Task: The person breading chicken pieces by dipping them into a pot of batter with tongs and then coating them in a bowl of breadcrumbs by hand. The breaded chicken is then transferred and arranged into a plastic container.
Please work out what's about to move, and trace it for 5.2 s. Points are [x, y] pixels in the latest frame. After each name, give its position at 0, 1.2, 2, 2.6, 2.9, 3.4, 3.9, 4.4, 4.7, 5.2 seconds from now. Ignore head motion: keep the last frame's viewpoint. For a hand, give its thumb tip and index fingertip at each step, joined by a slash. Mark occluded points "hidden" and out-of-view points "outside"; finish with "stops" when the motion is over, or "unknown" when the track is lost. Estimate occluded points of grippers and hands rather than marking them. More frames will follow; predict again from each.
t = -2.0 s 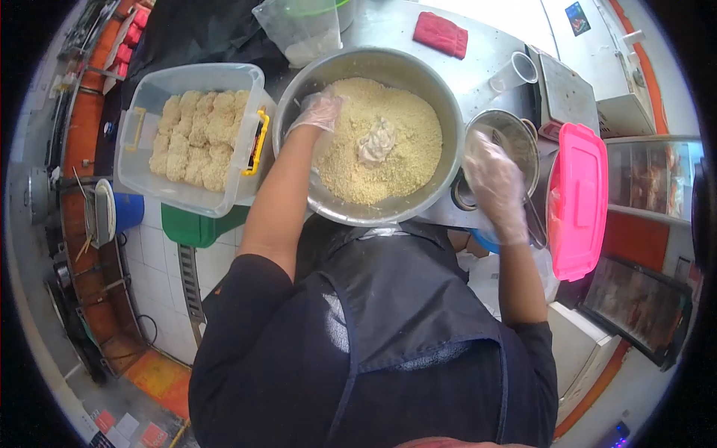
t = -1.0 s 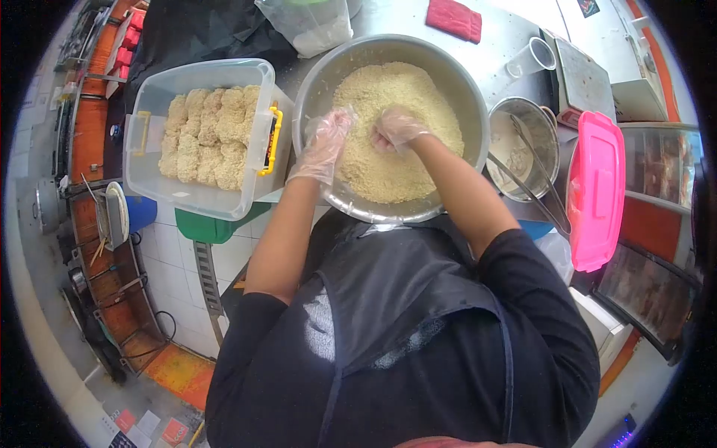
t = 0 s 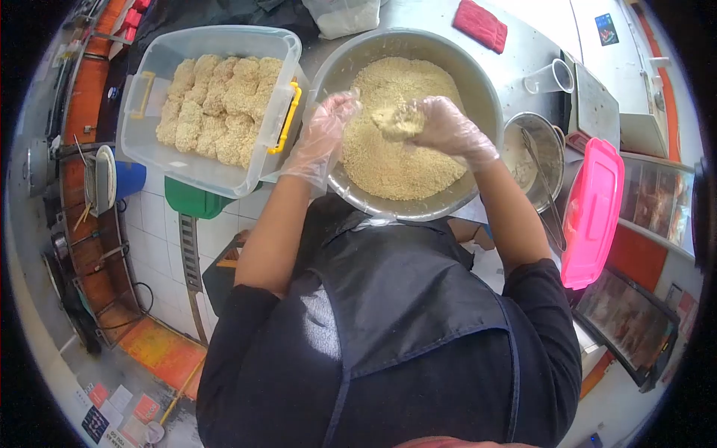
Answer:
chicken piece: hidden hidden [380, 116] [477, 99] [451, 69] [205, 112] [203, 133] [200, 126] [202, 129] hidden
left hand: [357, 102]/[356, 99] [337, 150]/[346, 143] [153, 142]/[173, 123] [138, 119]/[145, 112] [142, 118]/[146, 114] [129, 120]/[138, 112] [129, 119]/[136, 114] [137, 117]/[142, 112] [157, 128]/[159, 108] [250, 102]/[254, 83]
right hand: [408, 143]/[406, 116] [361, 160]/[360, 164] [379, 129]/[376, 112] [480, 96]/[479, 90] [455, 59]/[454, 54] [190, 108]/[197, 101] [198, 142]/[191, 129] [204, 132]/[197, 121] [278, 75]/[287, 77] [538, 207]/[551, 188]

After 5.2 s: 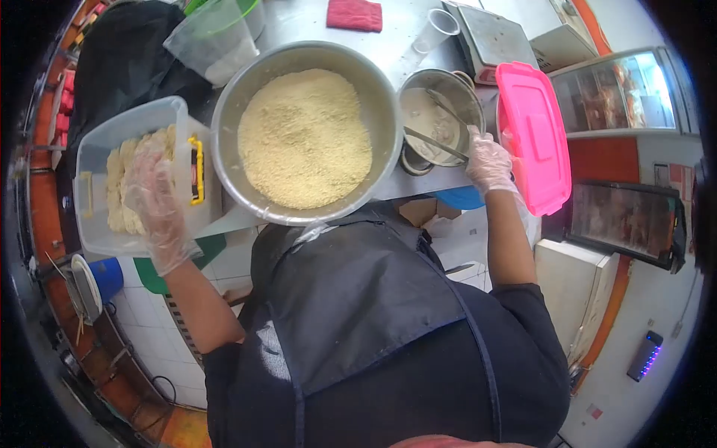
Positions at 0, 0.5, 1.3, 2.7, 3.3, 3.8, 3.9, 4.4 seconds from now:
metal tongs: [447, 134] [495, 135] [488, 117] [504, 121] [373, 125] [434, 128] [411, 119] [411, 119]
chicken piece: hidden [459, 129] [442, 103] [468, 98] [312, 130] [302, 142] [302, 142] hidden
left hand: [158, 169]/[159, 153] [264, 129]/[255, 125] [298, 168]/[286, 161] [267, 140]/[266, 140] [243, 145]/[242, 147] [245, 126]/[243, 128] [249, 120]/[248, 124] [264, 106]/[272, 111]
right hand: [468, 154]/[474, 131] [516, 147]/[519, 139] [520, 149]/[512, 133] [533, 158]/[528, 141] [447, 139]/[434, 112] [462, 151]/[462, 118] [419, 135]/[413, 104] [300, 95]/[303, 94]

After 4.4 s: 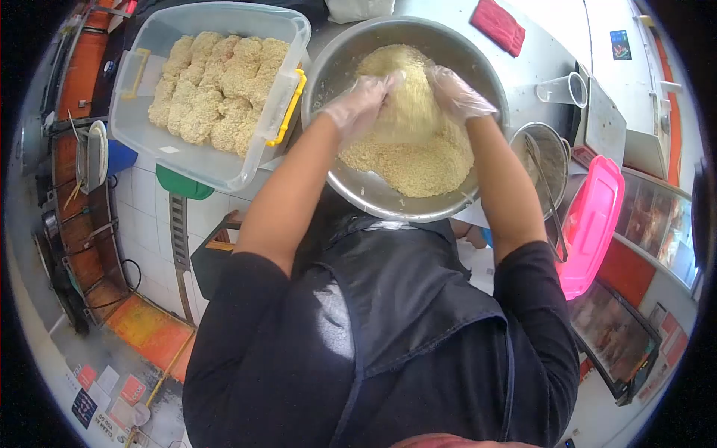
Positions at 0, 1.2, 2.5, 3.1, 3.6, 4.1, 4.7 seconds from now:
chicken piece: hidden hidden hidden hidden hidden [406, 94] [242, 78]
left hand: [394, 74]/[392, 79] [364, 141]/[356, 137] [347, 152]/[356, 143] [115, 146]/[136, 128] [106, 110]/[123, 98] stops
right hand: [425, 77]/[425, 77] [415, 167]/[405, 148] [354, 96]/[351, 103] [371, 90]/[364, 87] [376, 108]/[386, 99] [412, 103]/[414, 80] [223, 85]/[230, 62]

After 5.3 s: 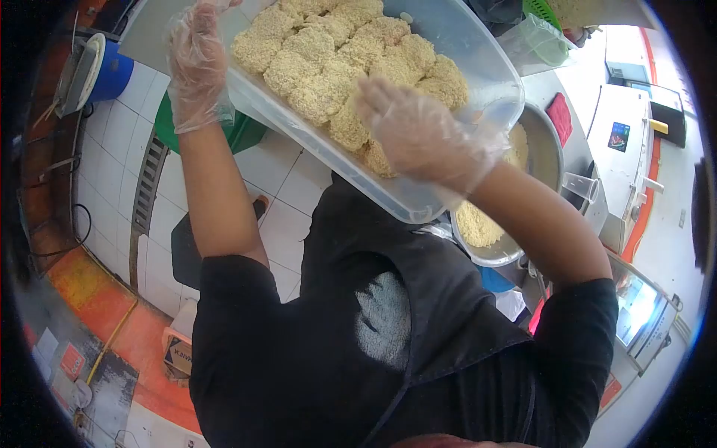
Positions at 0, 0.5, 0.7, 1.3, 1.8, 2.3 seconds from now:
metal tongs: hidden hidden hidden [551, 253] [564, 269] [554, 283]
left hand: outside outside [223, 3]/outside [472, 98]/[429, 49] [558, 207]/[537, 171] [551, 215]/[535, 186]
right hand: [388, 117]/[367, 93] [430, 120]/[410, 92] [569, 143]/[563, 132] [555, 286]/[560, 274] [569, 283]/[568, 282] [571, 299]/[571, 289]

